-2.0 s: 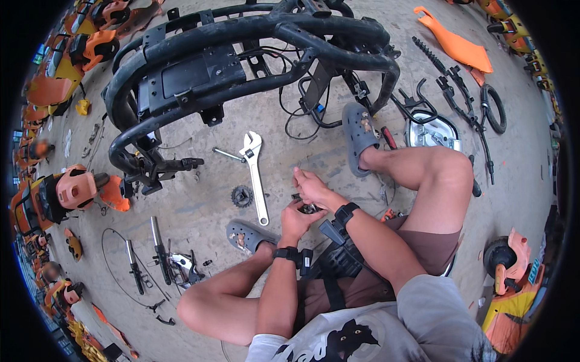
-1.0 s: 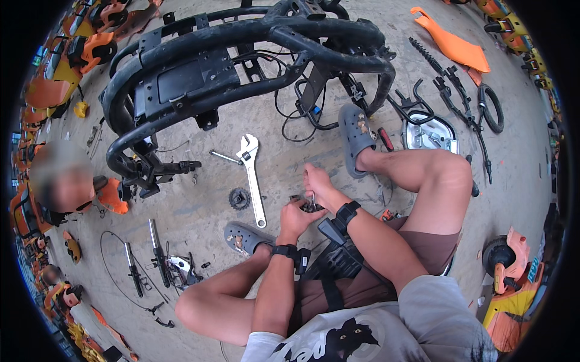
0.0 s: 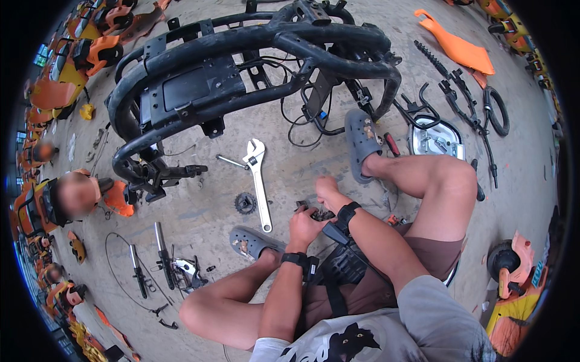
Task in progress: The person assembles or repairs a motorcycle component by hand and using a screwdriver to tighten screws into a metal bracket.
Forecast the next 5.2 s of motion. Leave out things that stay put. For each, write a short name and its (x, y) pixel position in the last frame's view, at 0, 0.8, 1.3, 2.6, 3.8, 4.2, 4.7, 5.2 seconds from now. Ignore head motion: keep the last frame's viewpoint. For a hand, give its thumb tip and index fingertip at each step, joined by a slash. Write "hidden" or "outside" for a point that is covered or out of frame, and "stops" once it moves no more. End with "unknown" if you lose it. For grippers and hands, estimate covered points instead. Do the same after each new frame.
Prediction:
rusty black metal kickstand bracket: (318, 214) (318, 213) (315, 212) (318, 214) (277, 208) (280, 229) (336, 207) (338, 201)
small silver combination wrench: hidden hidden hidden hidden (370, 222) (347, 259) (357, 228) (367, 191)
left hand: (331, 221)/(315, 209) (331, 220)/(313, 209) (328, 219)/(312, 208) (328, 222)/(314, 210) (261, 196)/(266, 206) (286, 271)/(264, 247) (333, 274)/(332, 254) (326, 275)/(273, 200)
right hand: (317, 179)/(313, 182) (312, 173)/(311, 183) (302, 172)/(303, 187) (307, 178)/(320, 190) (359, 177)/(361, 193) (319, 217)/(304, 233) (311, 210)/(305, 211) (339, 170)/(325, 179)

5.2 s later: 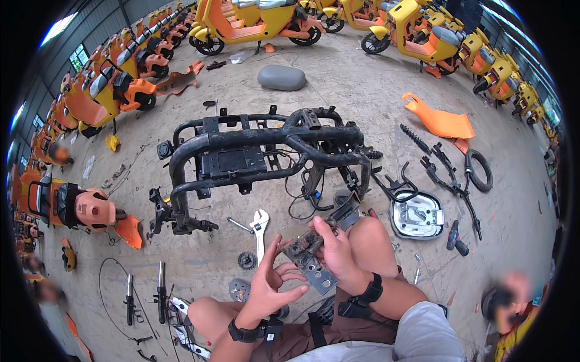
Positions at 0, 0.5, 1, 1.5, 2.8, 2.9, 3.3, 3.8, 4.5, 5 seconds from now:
rusty black metal kickstand bracket: (317, 240) (307, 238) (304, 234) (312, 230) (306, 233) stops
small silver combination wrench: (336, 233) (329, 236) (321, 237) (328, 234) (313, 246) stops
left hand: (307, 289)/(276, 235) (289, 267)/(276, 233) (284, 269)/(268, 234) (289, 268)/(273, 235) (279, 259)/(271, 238) (277, 259)/(269, 237) (281, 258)/(271, 236) (279, 258)/(269, 238) (281, 259)/(267, 236) (286, 262)/(266, 238)
right hand: (318, 219)/(310, 227) (310, 227)/(303, 228) (296, 243)/(292, 229) (297, 241)/(301, 222) (287, 251)/(290, 227) (286, 251)/(290, 226) (289, 249)/(294, 226) (288, 250)/(292, 227) stops

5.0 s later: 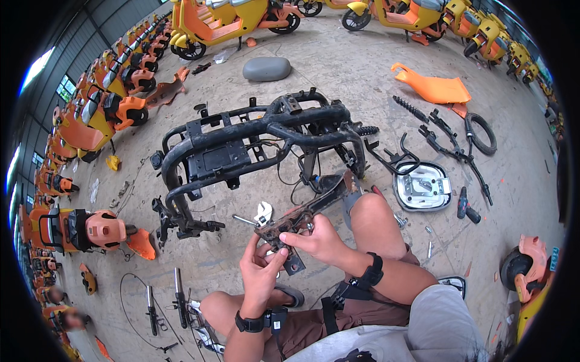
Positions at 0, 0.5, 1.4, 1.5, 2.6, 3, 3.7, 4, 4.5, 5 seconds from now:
rusty black metal kickstand bracket: (301, 216) (301, 215) (300, 213) (300, 213) (290, 214) (291, 214) (290, 226) stops
small silver combination wrench: (310, 227) (311, 224) hidden hidden (318, 243) (318, 244) (315, 247) (313, 250) (312, 256) (315, 254)
left hand: (284, 251)/(263, 229) (287, 254)/(262, 226) (307, 263)/(253, 221) (306, 263)/(252, 221) (263, 254)/(228, 223) (259, 246)/(219, 223) (279, 257)/(268, 232) (282, 247)/(257, 219) (268, 243)/(260, 224) (280, 248)/(263, 223)
right hand: (283, 236)/(284, 219) (284, 236)/(286, 213) (286, 229)/(285, 219) (286, 228)/(285, 219) (295, 214)/(295, 214) (298, 214)/(298, 216) (299, 212)/(292, 219) (297, 214)/(288, 222) (287, 234)/(283, 231) (284, 233)/(282, 230)

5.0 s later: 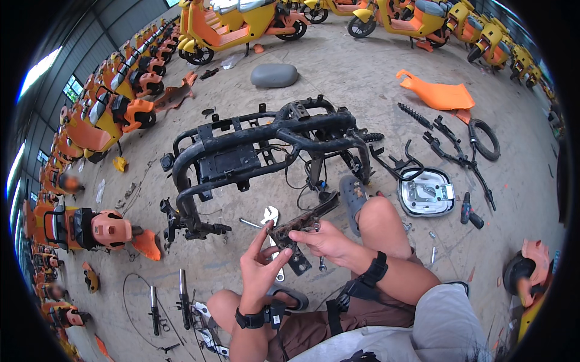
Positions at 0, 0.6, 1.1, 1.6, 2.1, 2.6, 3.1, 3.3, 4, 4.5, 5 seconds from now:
rusty black metal kickstand bracket: (297, 226) (296, 225) (297, 222) (297, 224) (298, 224) (294, 244) (303, 244) (302, 242) (302, 244) (297, 235) (293, 239)
small silver combination wrench: (321, 255) (319, 255) (319, 251) (318, 254) (323, 254) hidden hidden hidden (325, 247) (317, 246) (310, 252)
left hand: (288, 248)/(272, 224) (286, 247)/(266, 222) (282, 249)/(261, 221) (287, 249)/(263, 220) (282, 246)/(262, 220) (286, 256)/(278, 229) (292, 249)/(282, 231) (295, 251)/(285, 234) (285, 249)/(280, 232) (293, 245)/(274, 217) (287, 240)/(271, 223)
right hand: (292, 234)/(290, 232) (293, 228)/(292, 230) (290, 231)/(291, 233) (293, 232)/(290, 233) (289, 234)/(288, 236) (306, 255)/(305, 229) (303, 265)/(313, 245) (301, 262)/(311, 246) (298, 264)/(308, 251) (295, 250)/(294, 244) (291, 255)/(289, 248)

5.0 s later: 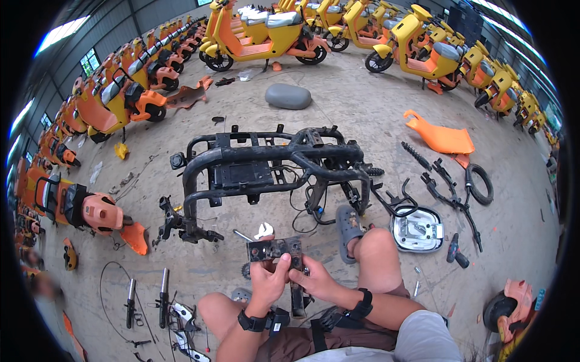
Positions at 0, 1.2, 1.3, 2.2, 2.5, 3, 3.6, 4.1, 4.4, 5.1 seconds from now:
rusty black metal kickstand bracket: (293, 256) (290, 264) (292, 264) (296, 266) (299, 267) (299, 278) (305, 295) (300, 306) (295, 312) (290, 319)
small silver combination wrench: (306, 271) (310, 254) (305, 253) (303, 254) (303, 251) (300, 258) (307, 270) (306, 280) (302, 283) (303, 292)
left hand: (287, 256)/(273, 239) (285, 258)/(272, 243) (286, 259)/(273, 243) (302, 269)/(287, 247) (310, 276)/(291, 250) (308, 277)/(292, 260) (313, 300)/(296, 276) (312, 317)/(298, 290) (306, 321)/(296, 297) (298, 328)/(296, 307)
right hand: (290, 270)/(286, 264) (308, 255)/(299, 238) (306, 257)/(297, 246) (307, 255)/(309, 247) (308, 252)/(311, 244) (305, 254)/(310, 245) (313, 250)/(313, 252) (309, 265)/(312, 260) (307, 280)/(311, 265) (309, 287)/(315, 273)

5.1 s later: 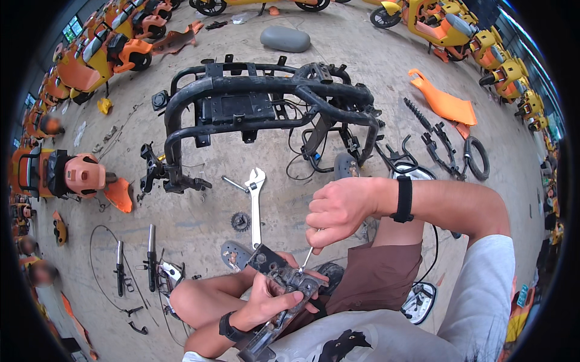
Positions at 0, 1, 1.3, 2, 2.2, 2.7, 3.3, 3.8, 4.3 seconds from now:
rusty black metal kickstand bracket: (294, 286) (282, 297) (276, 290) (272, 288) (271, 305) (272, 306) (270, 318) (275, 293) (283, 278)
small silver combination wrench: (310, 252) (297, 274) (290, 271) (290, 286) (291, 290) (296, 297) (295, 301) (292, 296) (289, 293)
left hand: (304, 297)/(301, 270) (291, 306)/(287, 287) (285, 298)/(280, 282) (273, 275)/(279, 282) (264, 250)/(282, 276) (267, 249)/(285, 283) (267, 263)/(279, 295) (255, 242)/(277, 279) (281, 269)/(287, 259)
right hand: (316, 247)/(324, 230) (306, 268)/(313, 252) (303, 263)/(295, 261) (307, 277)/(307, 271) (309, 280)/(310, 274) (313, 289)/(319, 279) (313, 291)/(317, 284) (314, 285)/(313, 279) (306, 292)/(301, 284)

